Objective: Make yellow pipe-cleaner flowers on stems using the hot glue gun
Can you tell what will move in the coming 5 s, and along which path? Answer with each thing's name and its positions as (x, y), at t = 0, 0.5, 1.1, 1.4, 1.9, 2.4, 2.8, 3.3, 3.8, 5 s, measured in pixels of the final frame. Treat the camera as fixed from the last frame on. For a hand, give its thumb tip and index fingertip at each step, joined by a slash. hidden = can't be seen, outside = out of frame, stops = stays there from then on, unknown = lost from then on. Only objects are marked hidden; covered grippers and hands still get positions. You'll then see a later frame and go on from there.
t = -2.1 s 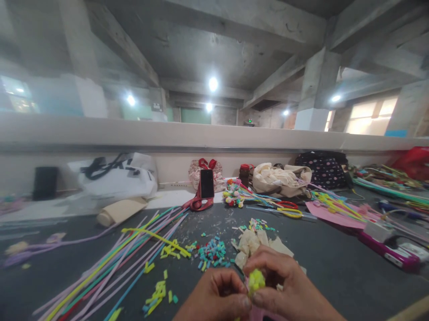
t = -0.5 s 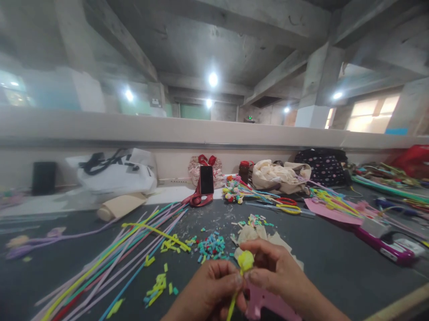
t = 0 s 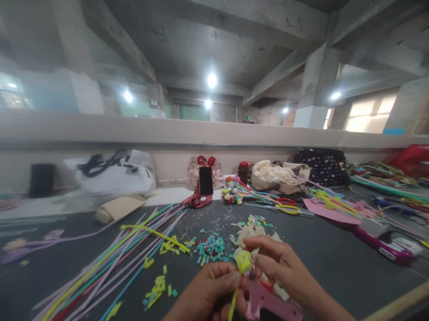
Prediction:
yellow pipe-cleaner flower on stem: (243, 264) (246, 269) (247, 274) (242, 263) (246, 268) (243, 262) (246, 267) (243, 264) (241, 261) (240, 261)
left hand: (244, 272)/(244, 289) (246, 281)/(248, 301) (247, 282)/(247, 300) (241, 275)/(244, 293) (243, 280)/(246, 300) (243, 275)/(241, 291) (247, 282)/(243, 295) (247, 275)/(241, 292) (242, 269)/(241, 285) (242, 279)/(235, 284)
right hand: (253, 264)/(242, 249) (248, 283)/(239, 262) (248, 266)/(240, 264) (250, 283)/(239, 252) (246, 276)/(239, 264) (252, 264)/(242, 249) (247, 267)/(239, 259) (250, 255)/(239, 249) (250, 252)/(240, 246) (261, 248)/(256, 240)

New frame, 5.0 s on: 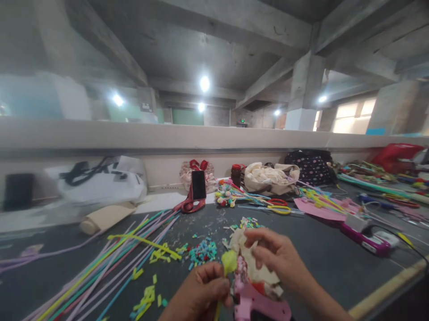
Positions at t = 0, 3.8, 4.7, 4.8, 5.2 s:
yellow pipe-cleaner flower on stem: (229, 265) hidden (206, 238) stops
scissors with red and yellow handles: (271, 207) (300, 193) (291, 211) (289, 214) (280, 233)
right hand: (250, 250)/(245, 243) (310, 191)/(311, 189) unknown

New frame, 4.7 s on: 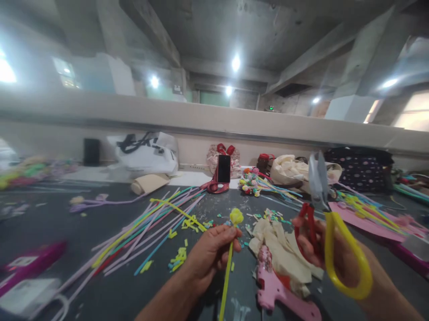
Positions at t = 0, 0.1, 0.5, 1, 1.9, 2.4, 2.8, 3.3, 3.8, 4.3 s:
yellow pipe-cleaner flower on stem: (236, 220) (236, 219) (234, 218) (239, 221) (244, 232) (241, 224) (241, 227) (240, 227) (240, 227) (236, 232)
scissors with red and yellow handles: (334, 214) (333, 217) (324, 236) (315, 241) (296, 251) (291, 249) (273, 250) (292, 245) (280, 251) (269, 251)
left hand: (237, 230)/(240, 238) (236, 229)/(240, 237) (234, 226)/(239, 234) (240, 232)/(245, 241) (250, 245)/(242, 255) (246, 238)/(246, 244) (248, 239)/(247, 248) (247, 242)/(248, 246) (248, 241)/(248, 249) (249, 243)/(256, 250)

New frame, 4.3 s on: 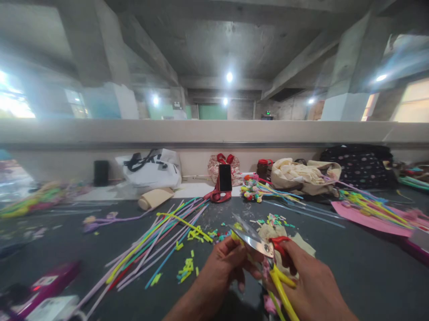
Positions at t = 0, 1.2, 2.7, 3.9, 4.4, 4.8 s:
yellow pipe-cleaner flower on stem: (237, 237) (236, 238) (240, 233) (245, 241) stops
scissors with red and yellow handles: (270, 255) (269, 256) (288, 241) (281, 256) stops
left hand: (249, 247)/(257, 253) (251, 248)/(254, 257) (243, 243)/(247, 254) (243, 247)/(240, 265) (248, 249)/(244, 268) (245, 247)/(245, 266)
right hand: (274, 275)/(276, 259) (271, 275)/(275, 259) (273, 258)/(278, 261) (284, 282)/(287, 268) (283, 281)/(286, 267) (288, 276)/(287, 265)

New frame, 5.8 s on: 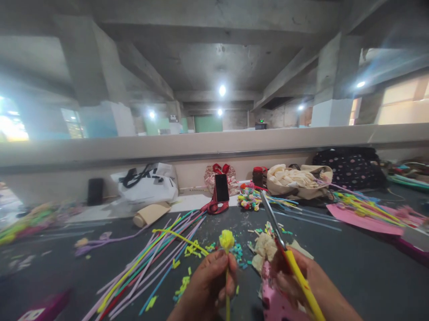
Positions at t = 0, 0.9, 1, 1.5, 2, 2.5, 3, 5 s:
yellow pipe-cleaner flower on stem: (227, 242) (249, 261) (244, 255) (232, 241) (231, 241) (240, 255) (238, 252) (239, 251)
scissors with red and yellow handles: (284, 248) (273, 253) (281, 245) (295, 239) (276, 251) (273, 255) (264, 257) (277, 270)
left hand: (228, 257)/(233, 273) (253, 275)/(260, 300) (249, 269)/(256, 289) (237, 254)/(245, 267) (237, 254)/(245, 266) (250, 274)/(253, 284) (252, 269)/(257, 279) (242, 260)/(236, 275)
right hand: (272, 271)/(274, 273) (257, 275)/(260, 270) (263, 269)/(269, 266) (280, 258)/(278, 255) (264, 279)/(266, 273) (261, 291)/(265, 279) (251, 291)/(248, 284) (282, 298)/(283, 282)

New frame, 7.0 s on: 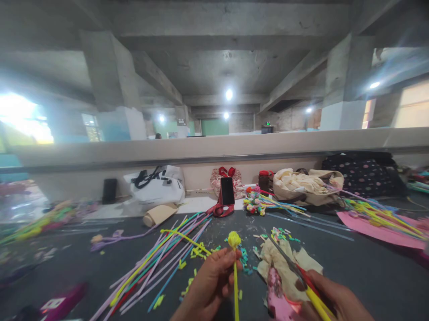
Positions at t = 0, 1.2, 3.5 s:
yellow pipe-cleaner flower on stem: (234, 242) (232, 245) (261, 222)
scissors with red and yellow handles: hidden (273, 291) (294, 225)
left hand: (239, 253)/(241, 256) (245, 254)/(241, 258) (253, 268)/(256, 274)

